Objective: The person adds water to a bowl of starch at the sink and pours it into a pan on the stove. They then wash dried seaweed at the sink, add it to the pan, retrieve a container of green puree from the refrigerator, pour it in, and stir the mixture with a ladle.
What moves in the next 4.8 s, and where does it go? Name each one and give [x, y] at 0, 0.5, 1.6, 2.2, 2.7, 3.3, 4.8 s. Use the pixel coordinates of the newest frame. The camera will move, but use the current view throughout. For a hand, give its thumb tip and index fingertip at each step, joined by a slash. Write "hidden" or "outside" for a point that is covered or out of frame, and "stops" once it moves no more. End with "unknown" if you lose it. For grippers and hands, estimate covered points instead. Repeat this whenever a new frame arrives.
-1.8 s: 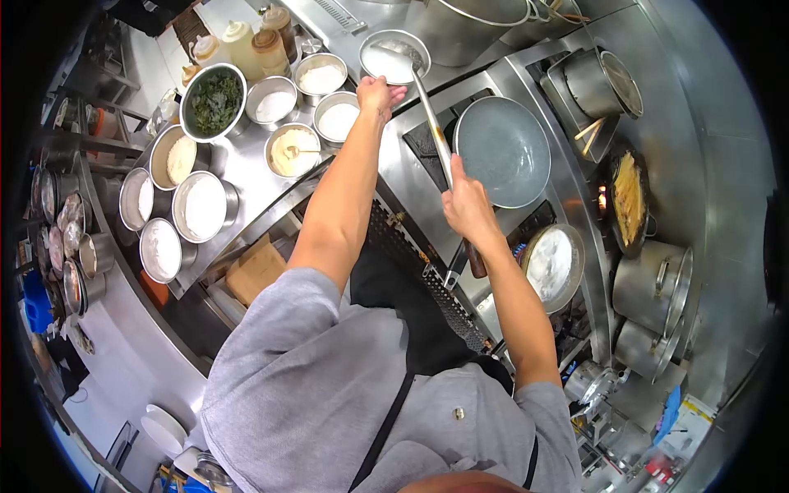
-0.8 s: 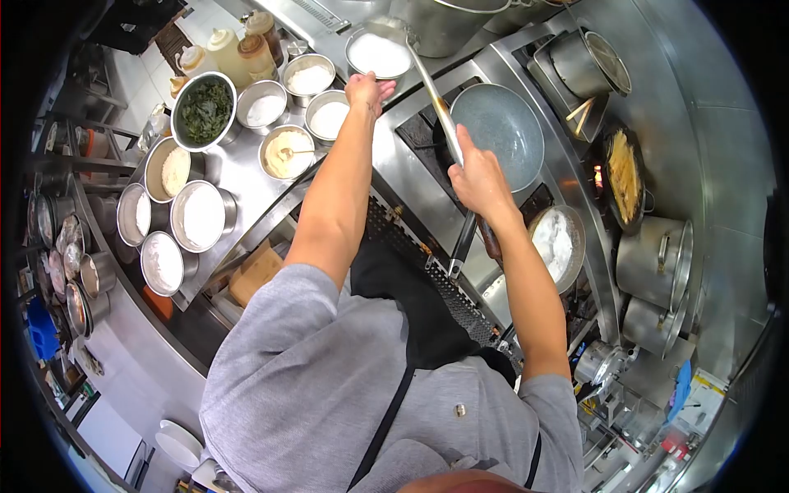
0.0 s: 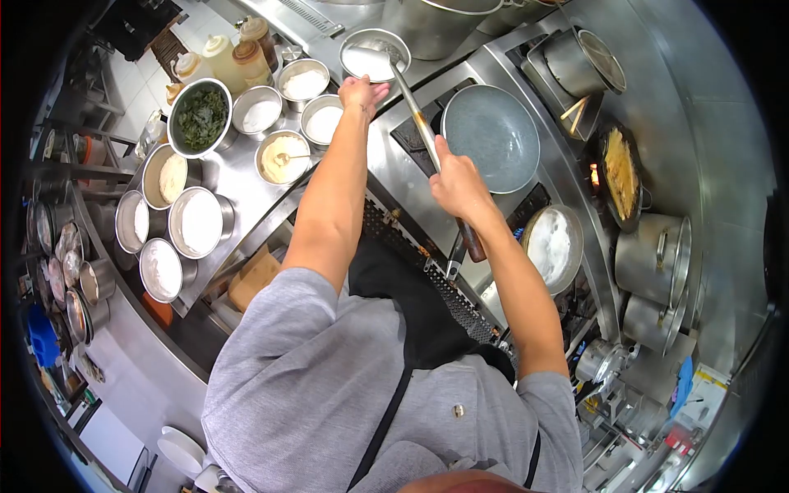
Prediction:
small steel bowl of white starch slurry: [375, 57] [374, 57] [374, 56] [372, 58] [372, 59] [374, 59] [549, 180]
long steel ladle with wooden handle: [423, 127] [445, 120] [431, 139] [448, 139] [439, 125] [435, 140] [566, 330]
left hand: [367, 75]/[366, 78] [366, 76]/[367, 79] [365, 75]/[371, 77] [365, 75]/[367, 78] [366, 77]/[365, 80] [364, 76]/[366, 79] [534, 171]/[529, 176]
right hand: [439, 178]/[445, 143] [462, 179]/[466, 143] [444, 181]/[445, 151] [453, 179]/[456, 139] [448, 171]/[455, 129] [434, 177]/[439, 143] [546, 360]/[556, 338]

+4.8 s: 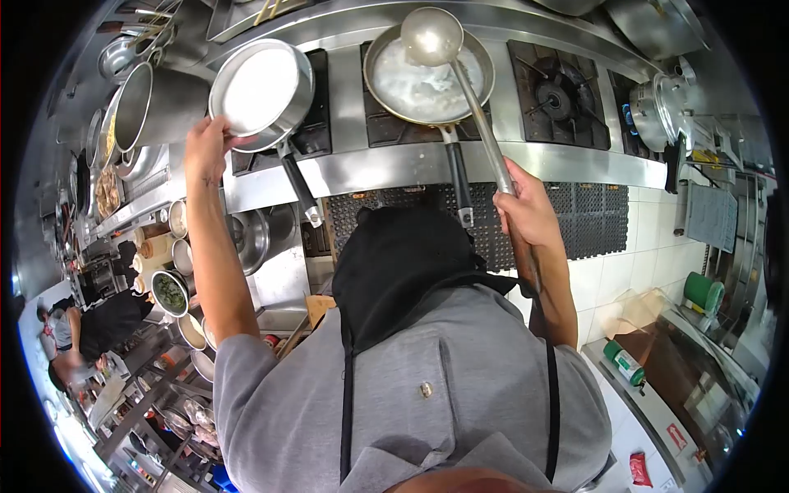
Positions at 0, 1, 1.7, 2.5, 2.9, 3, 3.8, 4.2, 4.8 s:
small steel bowl of white starch slurry: [256, 89] [366, 28] [224, 105] [183, 160] stops
long steel ladle with wooden handle: [486, 136] [515, 140] [501, 141] [458, 145] [520, 147] [526, 134] [474, 123] stops
round orange lid: [268, 396] [268, 396] [268, 396] [268, 396] [268, 396] [268, 396] [268, 396] [268, 396] [308, 370]
translucent plastic tub of dried seaweed: hidden hidden hidden hidden hidden hidden hidden [279, 388] [322, 371]
left hand: [224, 120]/[229, 125] [330, 30]/[330, 36] [195, 141]/[203, 140] [181, 181]/[184, 180] [181, 186]/[184, 189] [180, 203]/[184, 206] [412, 335]/[415, 333] [288, 394]/[292, 385] [314, 382]/[320, 381]
right hand: [495, 198]/[491, 156] [557, 178]/[539, 160] [530, 181]/[505, 163] [445, 186]/[430, 163] [497, 207]/[497, 169] [512, 198]/[516, 156] [434, 260]/[422, 253] [454, 296]/[445, 287] [425, 309]/[415, 298]

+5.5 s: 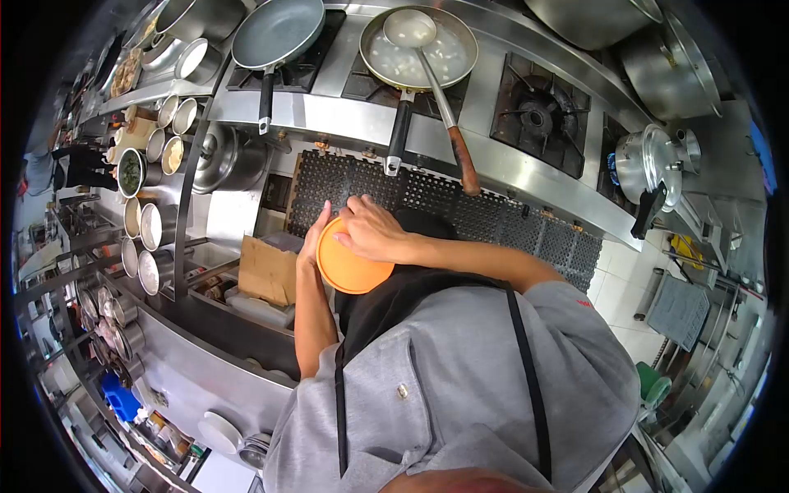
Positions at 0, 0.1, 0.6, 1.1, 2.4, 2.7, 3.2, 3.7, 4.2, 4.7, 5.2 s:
round orange lid: [355, 255] [361, 258] [347, 274] [300, 253] [213, 272] [203, 284] [195, 256] [207, 325] [199, 321] [182, 340] [196, 326]
translucent plastic tub of dried seaweed: [278, 289] [289, 286] [364, 262] [329, 284] [271, 277] [264, 286] [259, 291] [248, 309] [237, 322] [246, 304] [246, 287]
clump of dark dried seaweed: hidden hidden hidden hidden [243, 261] [242, 219] [233, 197] [245, 254] [233, 249] [215, 260] [238, 235]
left hand: [326, 203]/[352, 214] [329, 203]/[353, 215] [339, 222]/[347, 219] [302, 253]/[313, 240] [237, 250]/[259, 253] [232, 263]/[249, 258] [226, 279]/[243, 271] [226, 302]/[233, 294] [236, 325]/[232, 326] [224, 311]/[231, 295] [230, 312]/[236, 302]
right hand: [338, 235]/[349, 221] [342, 241]/[354, 221] [331, 253]/[339, 226] [309, 224]/[311, 208] [240, 256]/[233, 253] [241, 229]/[240, 223] [230, 204]/[227, 200] [245, 263]/[244, 260] [234, 262]/[235, 258] [214, 266]/[214, 258] [238, 242]/[238, 235]

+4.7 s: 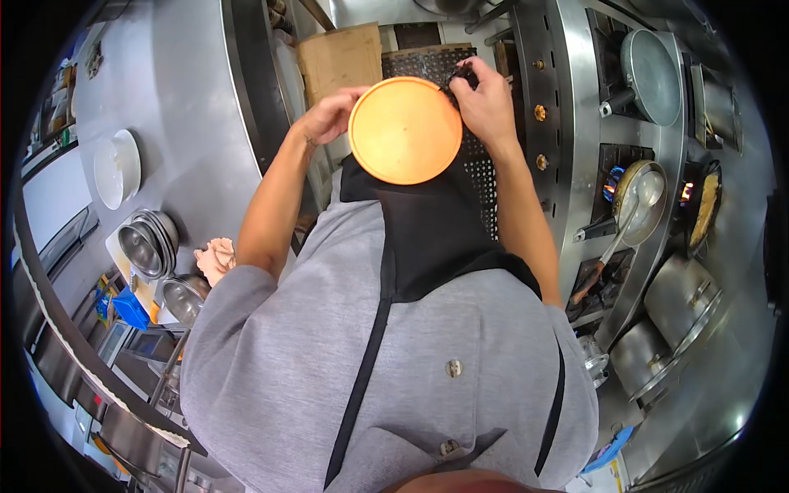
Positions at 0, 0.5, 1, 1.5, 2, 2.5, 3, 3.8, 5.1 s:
round orange lid: [406, 131] [364, 93] [240, 41] [253, 62] hidden hidden hidden hidden hidden
translucent plastic tub of dried seaweed: [402, 136] [399, 106] [254, 57] hidden hidden hidden hidden hidden hidden
clump of dark dried seaweed: [464, 78] [496, 99] [514, 227] [487, 323] [474, 400] [497, 423] [510, 435] [547, 428] [558, 419]
left hand: [363, 99]/[388, 96] [342, 94]/[352, 90] [241, 63]/[243, 65] [457, 188]/[453, 185] [485, 397]/[468, 398] [481, 429]/[475, 431] [515, 436]/[511, 438] [551, 426]/[549, 427] [565, 416]/[563, 416]
right hand: [457, 79]/[460, 70] [488, 102]/[491, 94] [508, 225]/[511, 222] [493, 316]/[500, 312] [477, 406]/[475, 404] [480, 431]/[481, 433] [505, 437]/[507, 438] [566, 426]/[567, 426] [563, 420]/[562, 419]

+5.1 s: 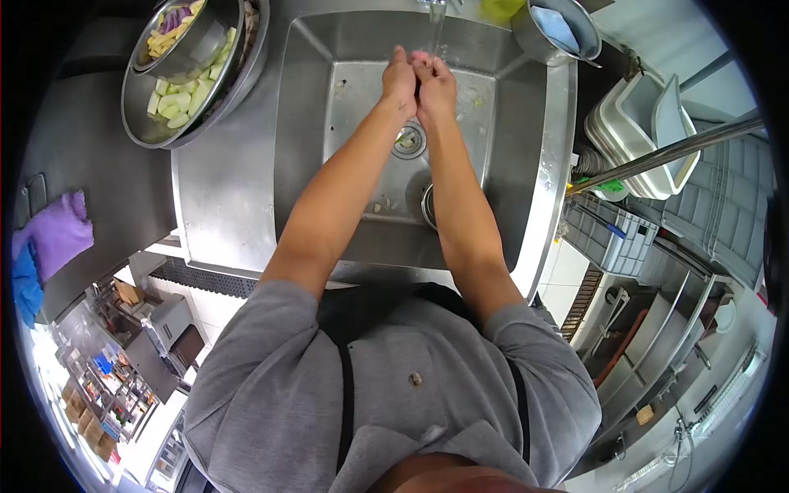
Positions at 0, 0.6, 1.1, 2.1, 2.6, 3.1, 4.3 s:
clump of dark dried seaweed: [418, 84] [416, 93] [425, 86] hidden hidden hidden [137, 320]
left hand: [400, 49]/[418, 59] [399, 62]/[416, 72] [402, 54]/[417, 66] [418, 65]/[420, 64] [316, 222]/[327, 213] [239, 352]/[243, 347] [205, 356]/[209, 355]
right hand: [425, 57]/[416, 61] [427, 62]/[417, 70] [430, 57]/[418, 69] [463, 15]/[456, 25] outside [415, 170]/[417, 162] [129, 332]/[128, 332]

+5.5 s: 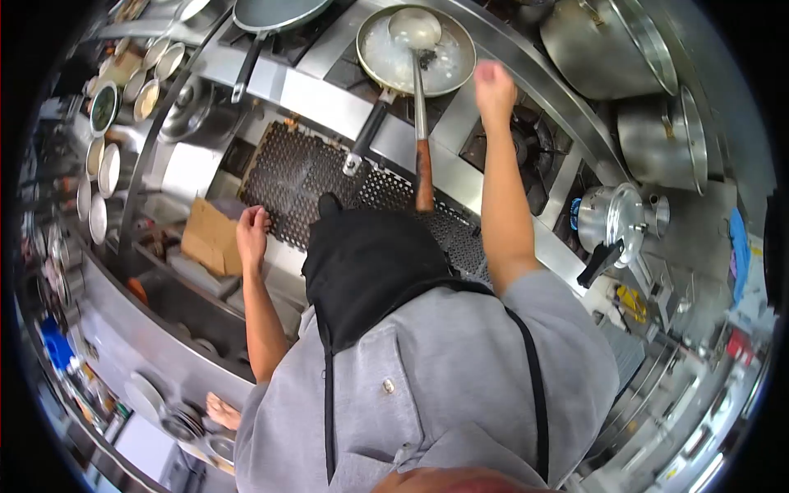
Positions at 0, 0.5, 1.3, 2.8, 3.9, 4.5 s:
long steel ladle with wooden handle: [419, 99] [440, 86] [437, 94] [466, 133] [482, 355] hidden
left hand: [266, 210]/[268, 209] [327, 157]/[323, 161] [329, 138]/[340, 144] [269, 240]/[273, 242] [440, 424]/[436, 424] [384, 487]/[382, 484]
right hand: [472, 76]/[473, 70] [447, 155]/[444, 141] [449, 186]/[450, 167] [467, 171]/[456, 161] [395, 366]/[376, 370] outside

